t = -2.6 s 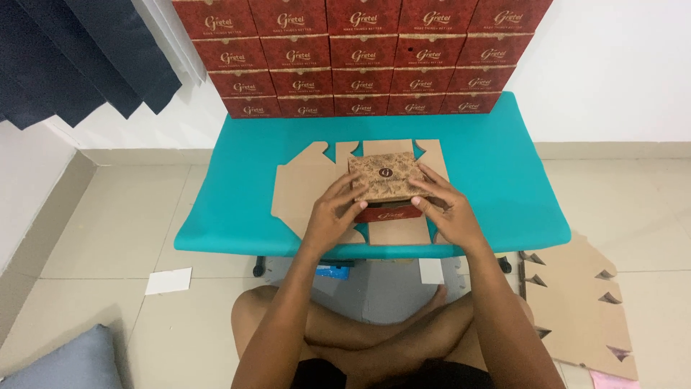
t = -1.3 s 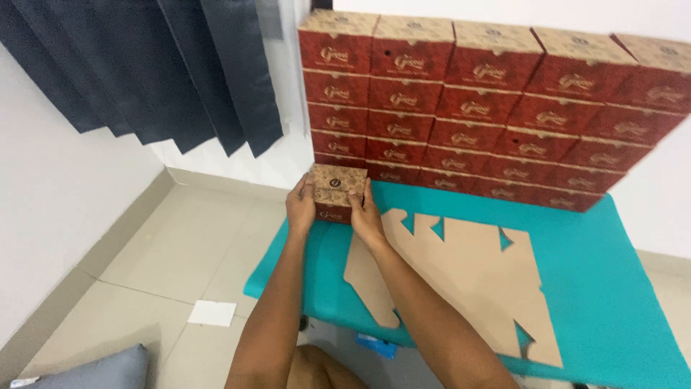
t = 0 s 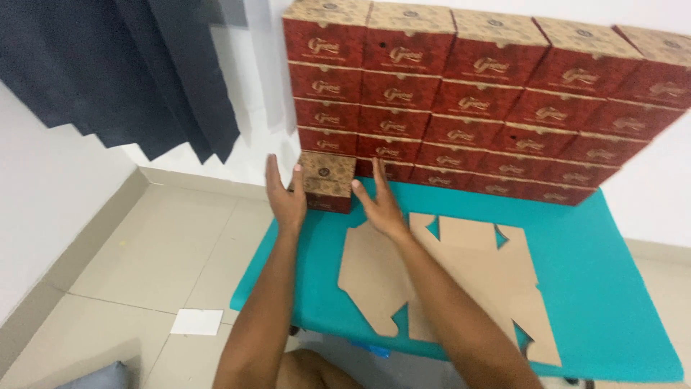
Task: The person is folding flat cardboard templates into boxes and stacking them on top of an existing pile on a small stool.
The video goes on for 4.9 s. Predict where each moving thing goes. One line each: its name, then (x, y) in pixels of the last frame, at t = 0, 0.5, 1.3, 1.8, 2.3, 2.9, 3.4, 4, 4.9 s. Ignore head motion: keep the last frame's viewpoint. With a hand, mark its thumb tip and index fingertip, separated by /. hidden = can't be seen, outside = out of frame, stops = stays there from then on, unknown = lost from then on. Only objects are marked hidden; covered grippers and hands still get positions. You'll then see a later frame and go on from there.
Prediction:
foldable red and tan cardboard box: (451, 279) (463, 295) (468, 291) (463, 289) (467, 290) (489, 293) (488, 292) (490, 292) (495, 295)
left hand: (297, 167)/(274, 156) (429, 352)/(429, 313) (411, 301)/(414, 301) (406, 302)/(398, 300) (411, 305)/(407, 301) (470, 309)/(470, 305) (464, 305)/(468, 300) (462, 305)/(461, 304) (466, 311)/(467, 311)
right hand: (352, 179)/(376, 159) (487, 363)/(476, 324) (494, 324)/(479, 304) (499, 314)/(488, 308) (500, 307)/(488, 299) (494, 307)/(483, 309) (541, 385)/(531, 320) (564, 352)/(556, 343) (515, 322)/(509, 324)

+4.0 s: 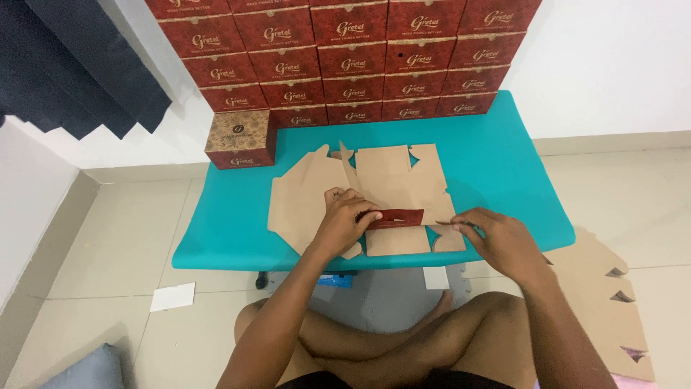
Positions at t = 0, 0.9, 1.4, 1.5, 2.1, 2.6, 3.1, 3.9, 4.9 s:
foldable red and tan cardboard box: (380, 188) (380, 188) (423, 176) (423, 190) (396, 178) (392, 172) (391, 171) (388, 173) (382, 172)
left hand: (377, 213)/(378, 212) (381, 216)/(383, 216) (367, 189)/(367, 170) (358, 190)/(361, 176) (348, 199)/(355, 198) (358, 201)/(361, 197) (357, 191)/(358, 188) (364, 194)/(371, 188) (383, 208)/(381, 193)
right hand: (462, 229)/(457, 224) (415, 212)/(409, 215) (381, 197)/(381, 194) (370, 171)/(374, 168) (396, 232)/(382, 208) (397, 197)/(387, 190) (393, 192)/(384, 192) (432, 218)/(410, 215) (404, 197)/(384, 182)

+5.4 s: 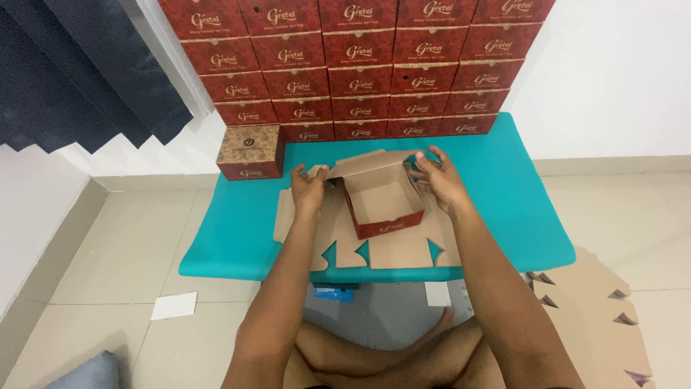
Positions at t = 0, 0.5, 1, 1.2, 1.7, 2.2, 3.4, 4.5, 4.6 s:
foldable red and tan cardboard box: (382, 197) (385, 186) (391, 207) (392, 207) (394, 209) (393, 208) (393, 198) (379, 180) (378, 180)
left hand: (326, 168)/(303, 168) (321, 171)/(327, 148) (354, 206)/(349, 192) (352, 214)/(351, 186) (357, 203)/(351, 185) (355, 222)/(355, 197) (373, 193)/(351, 175) (355, 172)/(345, 156) (354, 171)/(344, 154)
right hand: (418, 149)/(433, 148) (424, 164)/(428, 152) (425, 189)/(428, 187) (429, 195)/(429, 191) (431, 203)/(427, 206) (431, 204)/(427, 209) (423, 184)/(432, 167) (399, 171)/(406, 150) (399, 170)/(407, 150)

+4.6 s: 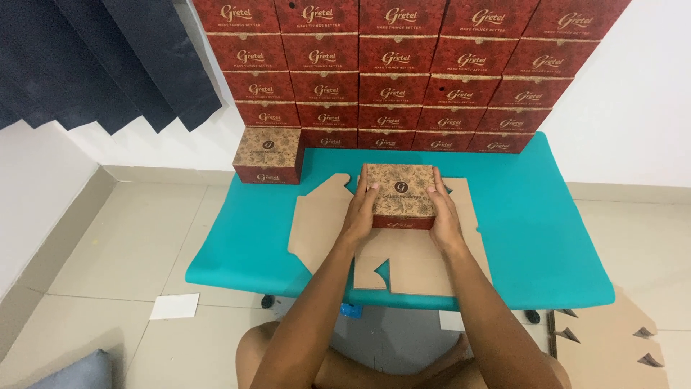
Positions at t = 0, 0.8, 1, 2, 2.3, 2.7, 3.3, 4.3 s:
foldable red and tan cardboard box: (401, 194) (314, 142) (270, 136) (263, 131) stops
foldable red and tan cardboard box: (389, 240) (389, 240) (389, 240) (389, 240) (389, 240) (389, 240) (390, 227) (387, 218)
left hand: (377, 184)/(365, 164) (280, 134)/(276, 126) (225, 126)/(229, 125) (247, 142)/(240, 138) (248, 144)/(242, 138) (246, 147)/(237, 139) (373, 293)/(375, 245) (355, 235)/(359, 235)
right hand: (425, 187)/(433, 165) (333, 152)/(355, 120) (278, 161)/(307, 118) (283, 155)/(297, 135) (284, 156)/(297, 136) (297, 162)/(316, 135) (415, 281)/(407, 249) (423, 229)/(414, 231)

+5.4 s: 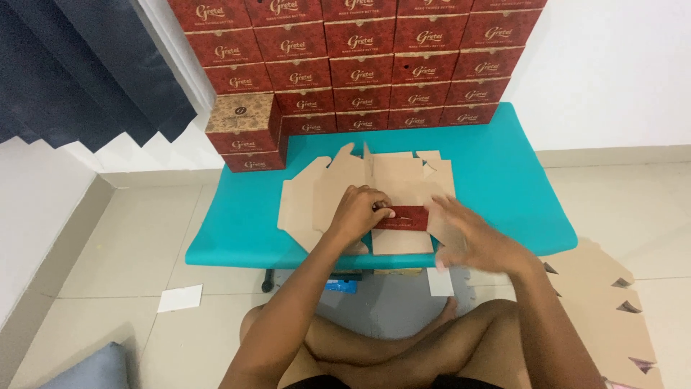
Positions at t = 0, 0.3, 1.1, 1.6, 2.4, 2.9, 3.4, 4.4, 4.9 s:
foldable red and tan cardboard box: (389, 194) (389, 196) (415, 185) (399, 206) (407, 190) (407, 192) (408, 193) (405, 193) (401, 190)
left hand: (388, 212)/(388, 208) (391, 216)/(387, 213) (382, 205)/(385, 190) (343, 216)/(363, 210) (362, 218)/(368, 214) (369, 204)/(368, 199) (372, 208)/(374, 201) (376, 210)/(381, 206) (376, 213)/(382, 210)
right hand: (438, 264)/(436, 205) (460, 232)/(456, 229) (415, 213)/(406, 205) (385, 179)/(390, 156) (425, 209)/(418, 211) (411, 207)/(404, 207) (411, 205)/(405, 208) (452, 229)/(421, 215) (415, 206)/(414, 203)

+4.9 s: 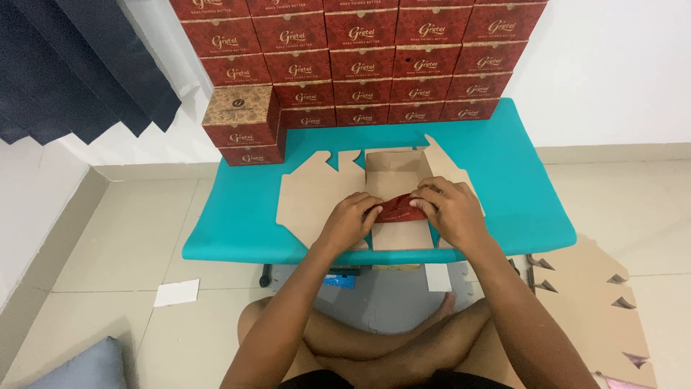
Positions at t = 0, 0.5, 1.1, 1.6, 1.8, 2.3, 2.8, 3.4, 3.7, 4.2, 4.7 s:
foldable red and tan cardboard box: (402, 186) (402, 182) (405, 182) (403, 184) (403, 185) (403, 185) (401, 185) (387, 198) (388, 182) (381, 199) (384, 199)
left hand: (377, 208)/(382, 205) (376, 209)/(382, 202) (379, 209)/(387, 203) (385, 209)/(390, 205) (385, 210)/(390, 207) (388, 210)/(390, 209) (384, 209)/(384, 195) (335, 142)/(332, 150) (340, 143)/(340, 129) (340, 197)/(343, 173) (348, 188)/(348, 170)
right hand: (416, 201)/(415, 198) (411, 199)/(411, 198) (422, 200)/(419, 199) (422, 201)/(420, 202) (424, 200)/(421, 201) (419, 205)/(420, 207) (426, 206)/(422, 210) (443, 164)/(456, 158) (443, 147)/(448, 121) (421, 190)/(417, 169) (421, 204)/(416, 177)

